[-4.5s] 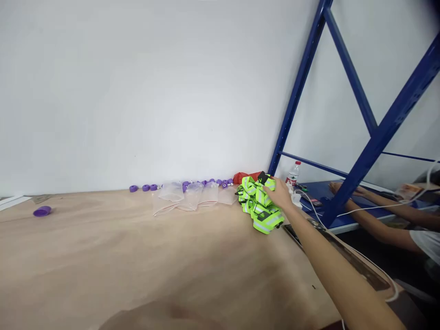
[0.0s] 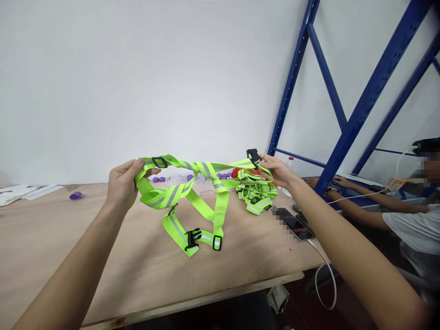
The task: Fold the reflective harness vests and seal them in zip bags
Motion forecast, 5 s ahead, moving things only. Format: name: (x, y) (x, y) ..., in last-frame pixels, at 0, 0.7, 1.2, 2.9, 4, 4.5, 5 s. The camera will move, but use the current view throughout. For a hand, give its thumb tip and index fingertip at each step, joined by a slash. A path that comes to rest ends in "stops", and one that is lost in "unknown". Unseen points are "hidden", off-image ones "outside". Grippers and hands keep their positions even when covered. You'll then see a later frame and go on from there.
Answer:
neon green reflective harness vest: (198, 183) (212, 212) (212, 201) (205, 175) (200, 216) (205, 211) (197, 229)
right hand: (257, 164)/(255, 159) (250, 166)/(250, 158) (268, 156)/(274, 150) (321, 145)/(326, 150) (300, 157)/(307, 160) (269, 164)/(277, 162) unknown

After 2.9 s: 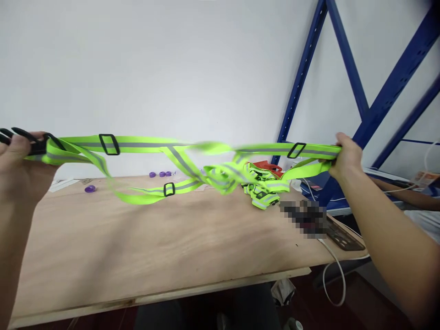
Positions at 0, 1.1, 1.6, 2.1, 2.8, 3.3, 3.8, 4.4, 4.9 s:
neon green reflective harness vest: (210, 170) (203, 208) (209, 204) (201, 221) (211, 226) (206, 205) (201, 198) (205, 191) (207, 187)
right hand: (336, 136)/(341, 141) (311, 149)/(320, 153) (277, 158)/(286, 155) unknown

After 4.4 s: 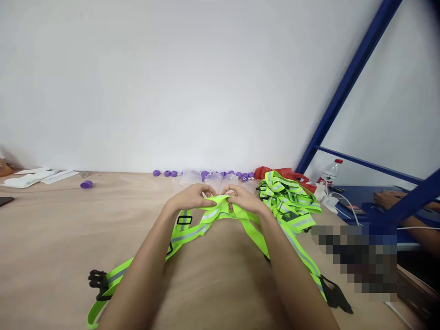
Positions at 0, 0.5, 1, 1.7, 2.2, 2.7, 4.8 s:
neon green reflective harness vest: (219, 208) (223, 203) (225, 198) (229, 201) (229, 211) (225, 194) (213, 172)
left hand: (217, 203)/(218, 198) (206, 197)/(206, 196) (197, 197)/(191, 195) (201, 192)/(200, 183) (212, 205)/(205, 198) (217, 209)/(213, 204) (136, 158)/(125, 155)
right hand: (227, 202)/(221, 196) (227, 195)/(231, 196) (246, 179)/(252, 182) (254, 174)/(259, 180) (244, 175)/(241, 178) (243, 180)/(242, 172) (263, 171)/(263, 168)

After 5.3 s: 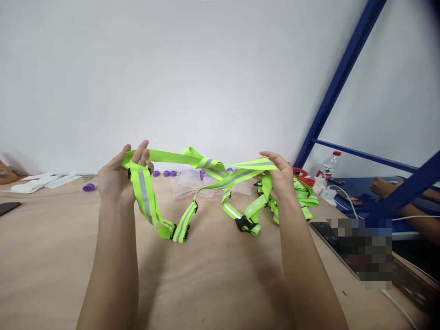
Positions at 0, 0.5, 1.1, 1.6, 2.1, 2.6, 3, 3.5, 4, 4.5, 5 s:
neon green reflective harness vest: (214, 171) (231, 187) (242, 202) (239, 199) (239, 198) (240, 197) (244, 199) (215, 209) (197, 206) (193, 207) (183, 231)
left hand: (133, 149)/(130, 148) (150, 171)/(162, 166) (185, 203)/(188, 203) (232, 195)/(228, 172) (232, 190)/(229, 171) (229, 191)/(227, 168) (216, 179)/(219, 190) (173, 152)/(171, 164) (154, 148)/(155, 148) unknown
right hand: (259, 163)/(261, 155) (286, 147)/(270, 151) (284, 144)/(271, 152) (274, 147)/(264, 154) (274, 145)/(262, 156) (270, 144)/(254, 159) (269, 153)/(265, 157) (251, 183)/(249, 189) (247, 185)/(243, 183) (237, 175)/(234, 175) (185, 217)/(188, 209)

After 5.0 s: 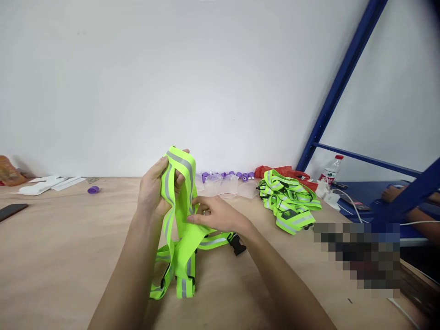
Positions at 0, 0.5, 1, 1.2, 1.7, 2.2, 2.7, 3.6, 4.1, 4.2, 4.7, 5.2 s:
neon green reflective harness vest: (186, 234) (209, 204) (213, 203) (213, 201) (208, 193) (211, 194) (210, 196) (243, 211) (246, 211) (250, 210) (224, 191) (210, 207)
left hand: (167, 157)/(180, 148) (153, 151)/(159, 153) (153, 152)/(149, 151) (149, 152)/(142, 150) (126, 150)/(123, 143) (149, 154)/(150, 147) (171, 164)/(168, 148) (200, 201)/(203, 186) (229, 203)/(227, 203) (222, 194)/(222, 199) (174, 168)/(168, 147) (160, 159)/(150, 140)
right hand: (187, 220)/(190, 212) (220, 181)/(215, 193) (219, 187)/(224, 193) (221, 191)/(227, 186) (236, 191)/(241, 193) (260, 164)/(261, 173) (271, 163)/(268, 174) (286, 156)/(275, 168) (289, 157)/(276, 166) (296, 156)/(280, 162) (284, 156)/(273, 167) (243, 182)/(241, 171)

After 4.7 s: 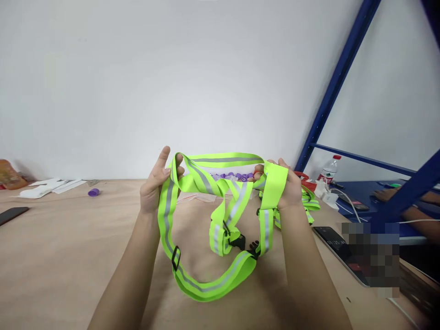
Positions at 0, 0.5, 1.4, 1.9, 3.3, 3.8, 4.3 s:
neon green reflective harness vest: (223, 192) (210, 207) (187, 223) (180, 223) (169, 191) (194, 224) (205, 231)
left hand: (175, 170)/(168, 150) (161, 161)/(151, 144) (190, 169)/(180, 152) (169, 159)/(157, 143) (104, 164)/(77, 138) (138, 152)/(134, 142) (192, 192)/(197, 191)
right hand: (281, 158)/(271, 168) (242, 183)/(240, 173) (192, 216)/(193, 194) (193, 226)/(188, 203) (267, 163)/(262, 173) (255, 203)/(259, 210) (271, 235)/(277, 229)

